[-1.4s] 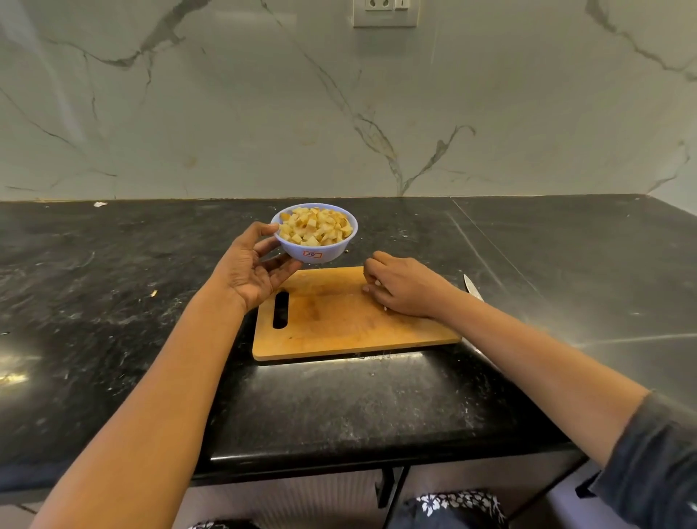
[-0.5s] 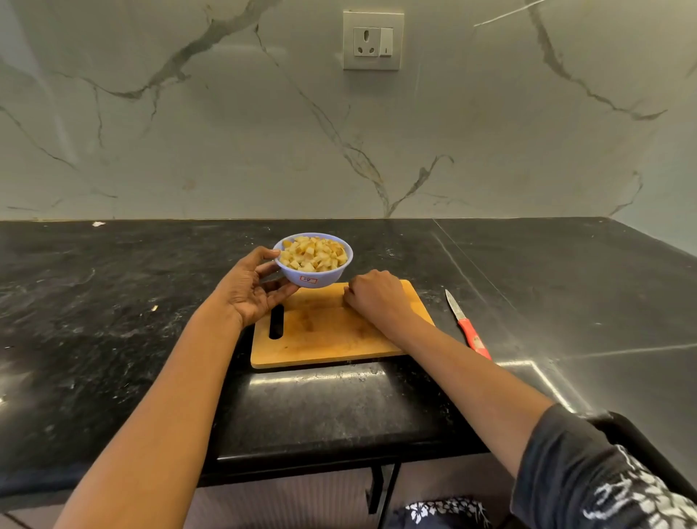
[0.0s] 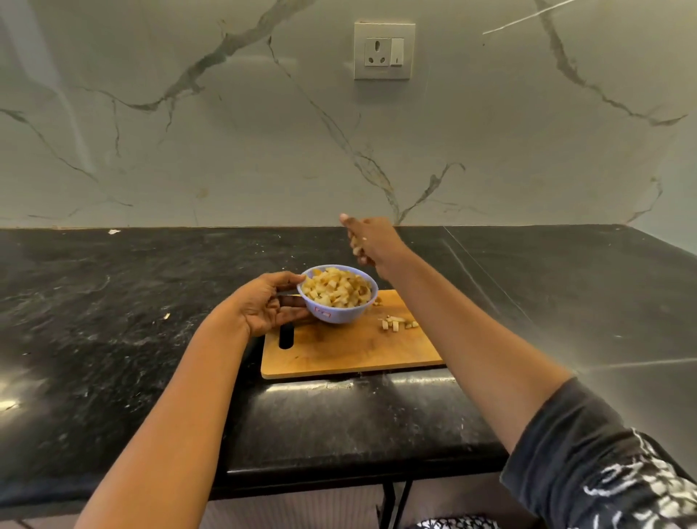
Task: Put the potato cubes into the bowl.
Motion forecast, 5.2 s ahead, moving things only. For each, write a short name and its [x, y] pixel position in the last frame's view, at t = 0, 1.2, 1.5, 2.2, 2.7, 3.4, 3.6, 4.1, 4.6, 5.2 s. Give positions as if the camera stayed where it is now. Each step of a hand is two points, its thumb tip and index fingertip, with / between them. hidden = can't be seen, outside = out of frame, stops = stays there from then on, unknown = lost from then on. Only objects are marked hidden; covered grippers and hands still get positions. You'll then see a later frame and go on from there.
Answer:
left hand: [305, 282]/[312, 287] [276, 277]/[276, 268] [298, 282]/[282, 242] [292, 283]/[284, 253] [301, 290]/[289, 261] [326, 322]/[299, 264] [327, 320]/[299, 263] [333, 321]/[300, 262] [328, 320]/[300, 260] [345, 327]/[307, 263]
right hand: [343, 216]/[347, 237] [331, 243]/[322, 233] [364, 208]/[326, 220] [351, 205]/[320, 253] [353, 243]/[343, 251] [380, 248]/[365, 275] [403, 227]/[370, 259] [368, 244]/[362, 253] [389, 287]/[375, 291] [399, 325]/[387, 322]

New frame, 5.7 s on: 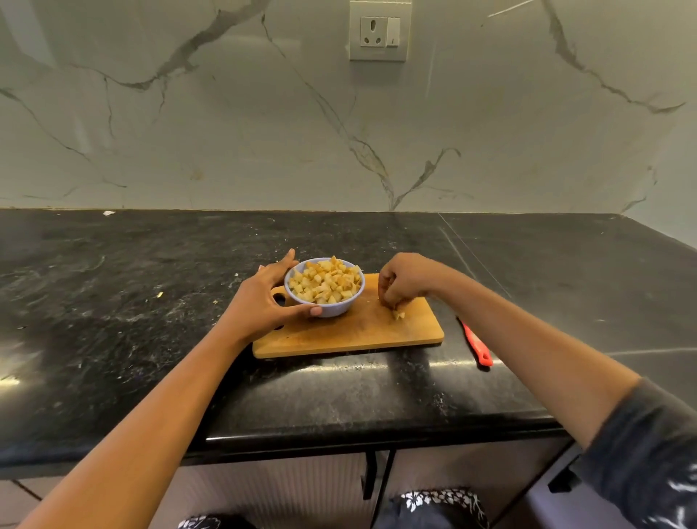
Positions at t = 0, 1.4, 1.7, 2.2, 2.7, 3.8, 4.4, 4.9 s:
light blue bowl of potato cubes: [325, 287] [329, 289] [333, 291] [333, 292] [339, 294] [327, 288] stops
red-handled knife: [470, 333] [470, 333] [470, 333] [470, 333] [470, 333] [470, 333] [470, 333] [471, 316]
left hand: [325, 308]/[295, 245] [313, 310]/[297, 253] [317, 313]/[297, 255] [321, 313]/[299, 256] [345, 328]/[298, 261] [324, 307]/[294, 259] [322, 307]/[288, 262] [315, 304]/[298, 267]
right hand: [387, 301]/[381, 300] [375, 246]/[359, 240] [407, 312]/[385, 312] [421, 334]/[412, 332] [371, 237]/[356, 240] [327, 261]/[320, 238] [415, 251]/[409, 240] [462, 312]/[467, 306]

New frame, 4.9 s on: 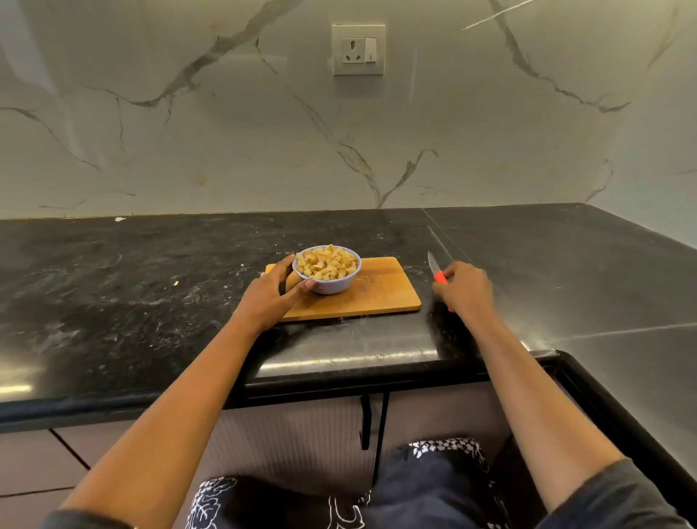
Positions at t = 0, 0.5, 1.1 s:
red-handled knife: [440, 277] [376, 278] [371, 272]
left hand: [314, 280]/[297, 252] [322, 293]/[296, 264] [321, 301]/[294, 280]
right hand: [439, 283]/[443, 279] [372, 279]/[380, 278] [368, 297]/[382, 279]

